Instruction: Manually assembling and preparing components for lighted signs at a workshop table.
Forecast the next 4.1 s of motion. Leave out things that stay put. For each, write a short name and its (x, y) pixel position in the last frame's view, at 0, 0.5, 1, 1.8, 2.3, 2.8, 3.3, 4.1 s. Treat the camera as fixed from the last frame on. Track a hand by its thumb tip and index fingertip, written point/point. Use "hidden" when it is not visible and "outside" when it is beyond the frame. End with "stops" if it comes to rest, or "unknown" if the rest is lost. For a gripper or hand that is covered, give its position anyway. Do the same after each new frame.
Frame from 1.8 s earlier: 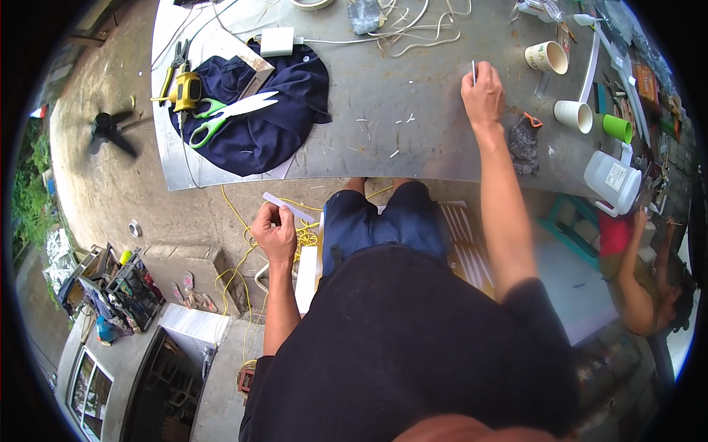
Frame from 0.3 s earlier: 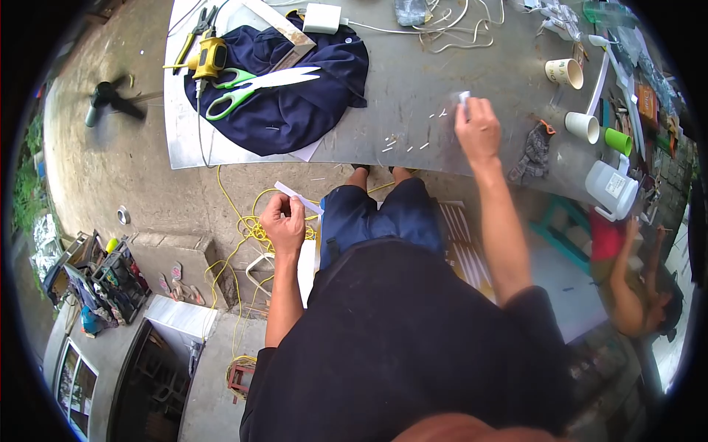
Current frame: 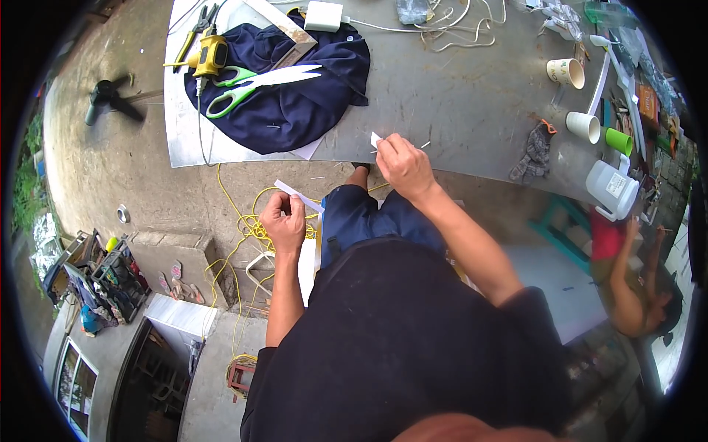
narrow white plastic strip: (299, 197) (296, 193) (292, 198) (288, 202) (288, 202) (282, 201) (300, 194) (307, 153)
small white rectangular card: (376, 141) (464, 138) (344, 155) (317, 179) (323, 153) (315, 170) (295, 187) (400, 155)
left hand: (294, 194)/(293, 202) (292, 190)/(291, 199) (287, 195)/(287, 204) (282, 199)/(283, 207) (282, 199)/(284, 207) (275, 197)/(281, 203) (288, 190)/(290, 200) (305, 151)/(308, 156)
right hand: (386, 148)/(389, 148) (464, 144)/(473, 143) (355, 162)/(360, 160) (327, 187)/(328, 183) (333, 168)/(330, 162) (319, 176)/(330, 174) (301, 182)/(317, 183) (402, 154)/(408, 158)

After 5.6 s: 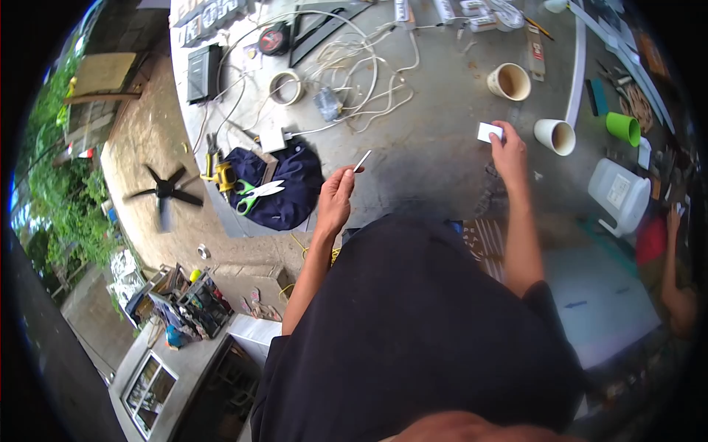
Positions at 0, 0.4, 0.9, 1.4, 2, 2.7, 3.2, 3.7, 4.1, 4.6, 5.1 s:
narrow white plastic strip: (361, 162) (364, 161) (384, 181) (386, 169) (338, 138) (327, 140) hidden hidden hidden hidden hidden
left hand: (353, 171)/(361, 169) (356, 169)/(361, 169) (378, 181)/(377, 182) (379, 175)/(379, 171) (343, 143)/(331, 125) (385, 150)/(375, 129) (376, 149)/(359, 129) stops
right hand: (492, 133)/(496, 124) (489, 134)/(495, 124) (402, 184)/(402, 173) (412, 174)/(408, 170) (425, 199)/(436, 192) (499, 199)/(507, 199) (549, 165)/(555, 166) (539, 161)/(549, 164) (539, 159)/(552, 163) (534, 155)/(549, 161) (530, 153)/(548, 161)

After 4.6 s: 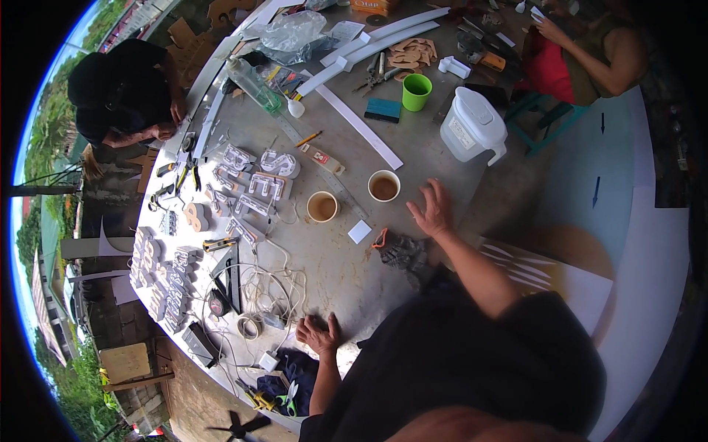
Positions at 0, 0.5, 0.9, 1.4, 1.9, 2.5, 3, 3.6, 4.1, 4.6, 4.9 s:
left hand: (332, 316)/(309, 315) (330, 317)/(310, 314) (332, 316)/(308, 315) (330, 316)/(305, 316) (321, 316)/(296, 317) stops

